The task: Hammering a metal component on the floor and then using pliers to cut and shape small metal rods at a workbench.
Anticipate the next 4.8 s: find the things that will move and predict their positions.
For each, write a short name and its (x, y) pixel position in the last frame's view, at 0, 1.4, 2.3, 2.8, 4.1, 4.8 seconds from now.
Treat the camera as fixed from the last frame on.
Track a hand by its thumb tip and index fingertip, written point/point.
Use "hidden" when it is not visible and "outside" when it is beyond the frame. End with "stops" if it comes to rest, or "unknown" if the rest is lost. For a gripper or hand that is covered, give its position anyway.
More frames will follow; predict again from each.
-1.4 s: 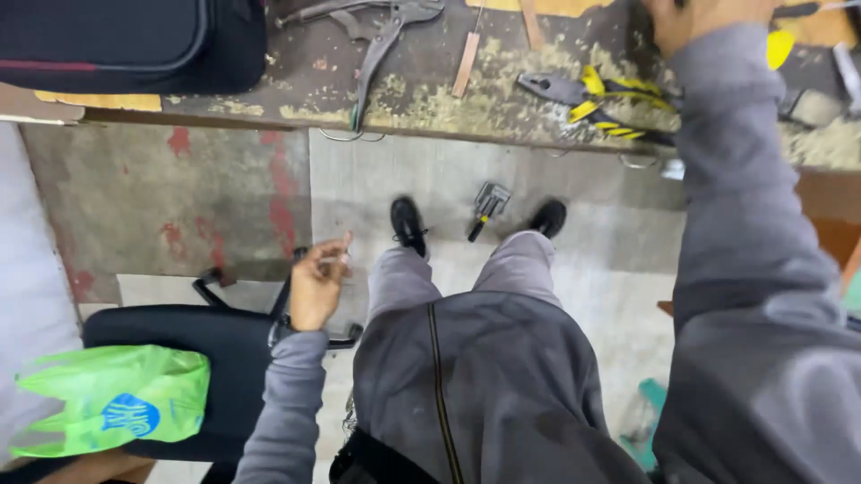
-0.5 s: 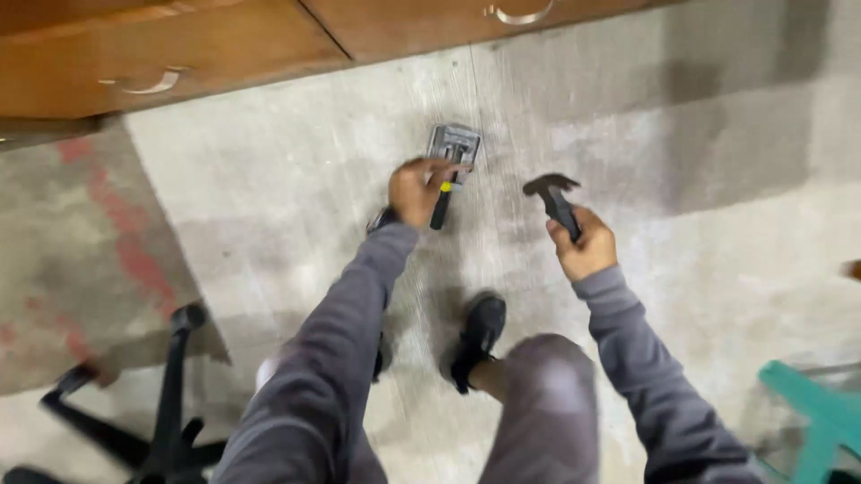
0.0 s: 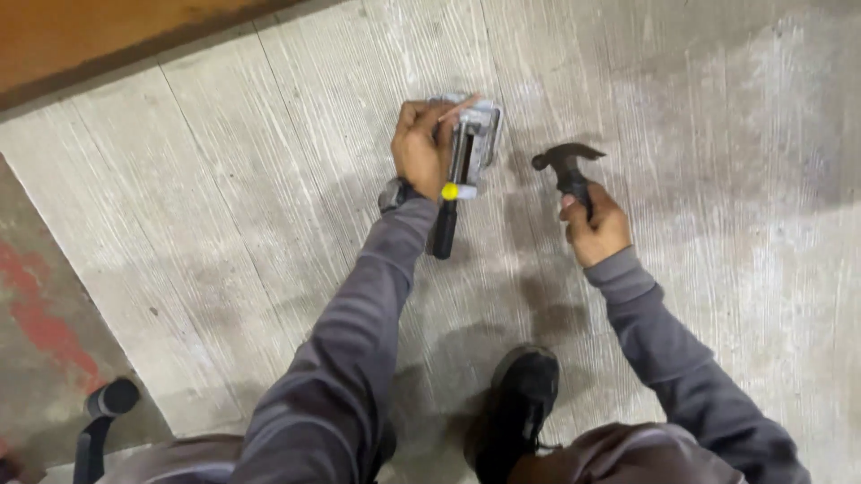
stubby claw hammer: (570, 177) (515, 144) (506, 145) (500, 166) (504, 155) (517, 161)
short copper tube: (457, 109) (477, 139) (476, 149) (472, 160) (469, 148) (477, 150)
small metal vise with black handle: (465, 151) (481, 190) stops
left hand: (454, 119)/(454, 114) (470, 155)/(464, 153) (475, 154)/(471, 153) (474, 156)/(469, 157) (468, 156)/(463, 154) (467, 160)/(448, 158)
right hand: (573, 200)/(571, 195) (519, 171)/(527, 140) (513, 175)/(521, 145) (507, 182)/(515, 154) (507, 178)/(512, 147) (506, 189)/(517, 160)

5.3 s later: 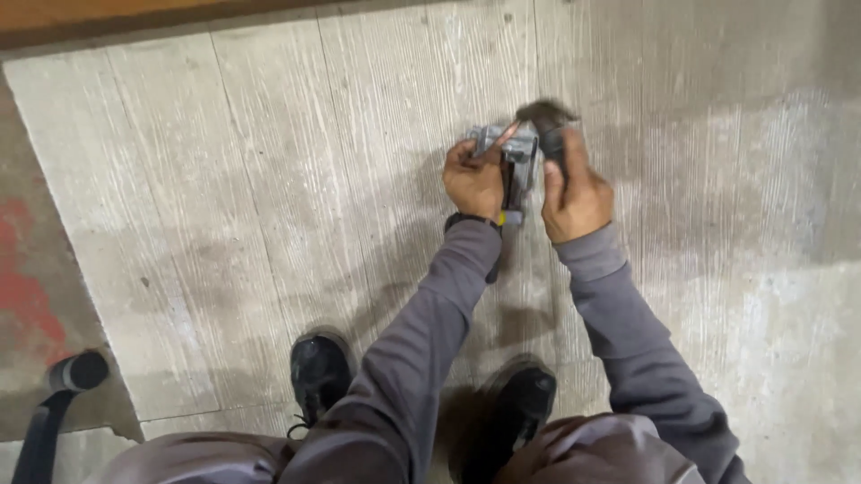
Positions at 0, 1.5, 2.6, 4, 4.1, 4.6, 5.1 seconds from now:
stubby claw hammer: (552, 134) (536, 150) (546, 170) (546, 124) (561, 132) (554, 152) (658, 151)
short copper tube: (504, 136) (497, 139) (496, 135) (499, 144) (502, 143) (502, 145) (565, 174)
left hand: (495, 146)/(472, 146) (486, 156)/(481, 156) (503, 131)/(501, 109) (494, 161)/(489, 173) (494, 159)/(489, 172) (500, 158)/(494, 169) (557, 176)/(568, 166)
right hand: (546, 178)/(559, 146) (537, 190)/(554, 163) (542, 187)/(545, 179) (542, 166)/(556, 133) (543, 170)/(561, 135) (538, 181)/(554, 147) (598, 186)/(642, 152)

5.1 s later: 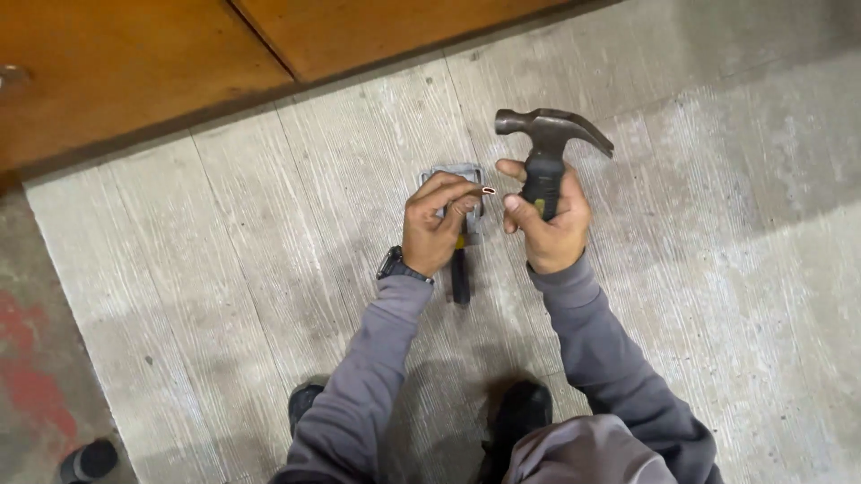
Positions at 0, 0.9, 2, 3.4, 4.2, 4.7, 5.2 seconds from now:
stubby claw hammer: (546, 159) (483, 145) (467, 205) (527, 206) (574, 241) stops
short copper tube: (480, 191) (447, 180) (435, 204) (477, 195) (535, 221) stops
left hand: (475, 194)/(481, 185) (442, 177)/(440, 170) (435, 202)/(433, 208) (473, 201)/(470, 198) (521, 256)/(526, 231) (524, 268)/(524, 234) (524, 264)/(525, 238)
right hand: (510, 196)/(534, 162) (470, 171)/(481, 156) (472, 223)/(482, 201) (530, 223)/(533, 208) (566, 260)/(579, 241) stops

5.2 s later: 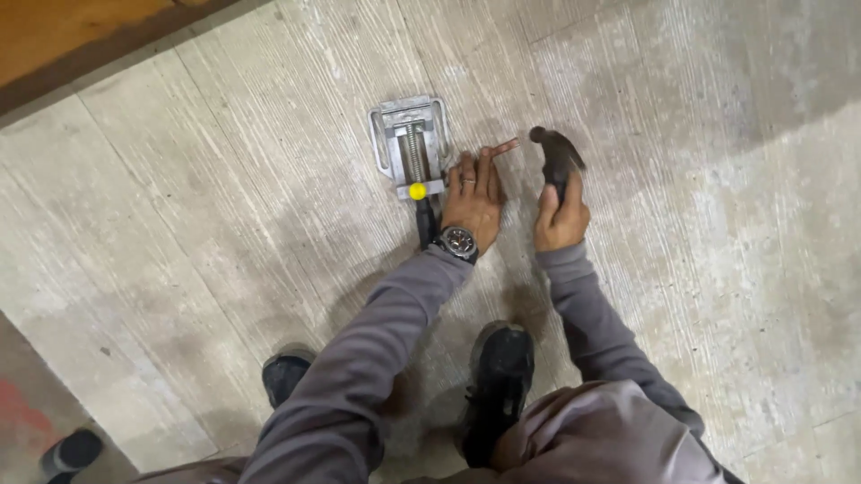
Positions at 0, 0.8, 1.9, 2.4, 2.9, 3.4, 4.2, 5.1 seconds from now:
stubby claw hammer: (557, 161) (560, 177) (549, 170) (542, 173) (551, 163) (497, 141) (448, 124) (517, 105)
short copper tube: (502, 148) (512, 157) (517, 151) (515, 152) (515, 153) (405, 114) (409, 134) (455, 157)
left hand: (496, 197)/(494, 167) (497, 157)/(494, 161) (504, 160)/(506, 156) (503, 164)/(499, 167) (504, 164)/(496, 167) (406, 121)/(401, 119) (399, 150)/(397, 149) (441, 156)/(446, 145)
right hand: (544, 188)/(559, 166) (557, 200)/(568, 178) (547, 198)/(558, 173) (549, 196)/(561, 175) (560, 189)/(574, 166) (501, 172)/(505, 140) (454, 163)/(457, 126) (461, 173)/(508, 100)

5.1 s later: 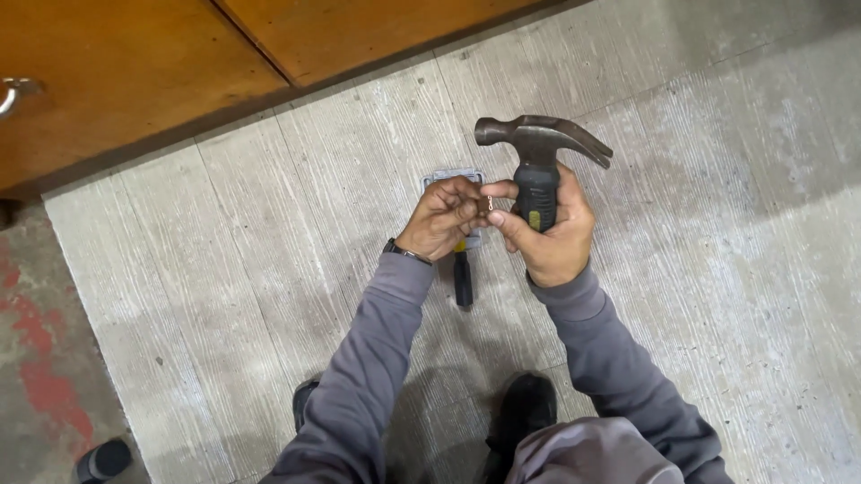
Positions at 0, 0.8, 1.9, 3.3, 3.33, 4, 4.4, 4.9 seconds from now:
stubby claw hammer: (537, 164) (547, 180) hidden hidden hidden hidden hidden hidden
short copper tube: (486, 204) (455, 146) outside hidden hidden hidden hidden hidden
left hand: (475, 203)/(479, 195) (456, 156)/(470, 149) outside/(207, 20) unknown
right hand: (492, 211)/(529, 158) (536, 206)/(543, 182) unknown

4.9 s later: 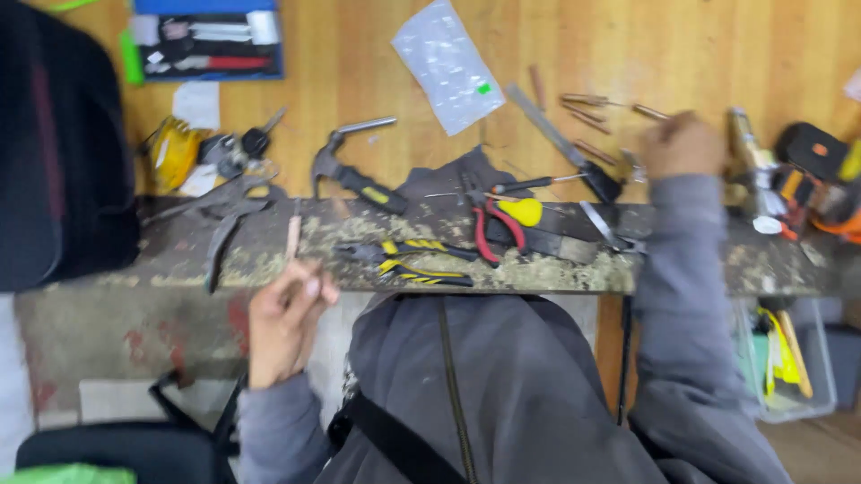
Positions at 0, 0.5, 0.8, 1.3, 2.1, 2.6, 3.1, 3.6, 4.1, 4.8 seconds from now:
short copper tube: (309, 278) (382, 212) (370, 213) (356, 213) (338, 209) (339, 209) (367, 202) (382, 160) (393, 158) (370, 217)
thin metal pin: hidden (423, 252) (406, 245) (396, 246) (390, 233) (392, 223) hidden hidden hidden hidden
left hand: (319, 282)/(322, 283) (361, 207)/(374, 194) (357, 209)/(368, 199) (348, 211)/(358, 201) (339, 207)/(349, 198) (343, 206)/(352, 196) (378, 196)/(385, 191) (383, 160)/(386, 157) (400, 163)/(402, 157) (377, 223)/(378, 211)
right hand: (649, 134)/(654, 141) (447, 270)/(435, 256) (433, 261)/(422, 250) (422, 260)/(411, 249) (407, 245)/(393, 244) (406, 236)/(393, 239) (404, 190)/(393, 192) (401, 174)/(400, 167) (412, 178)/(408, 172) (406, 230)/(406, 231)

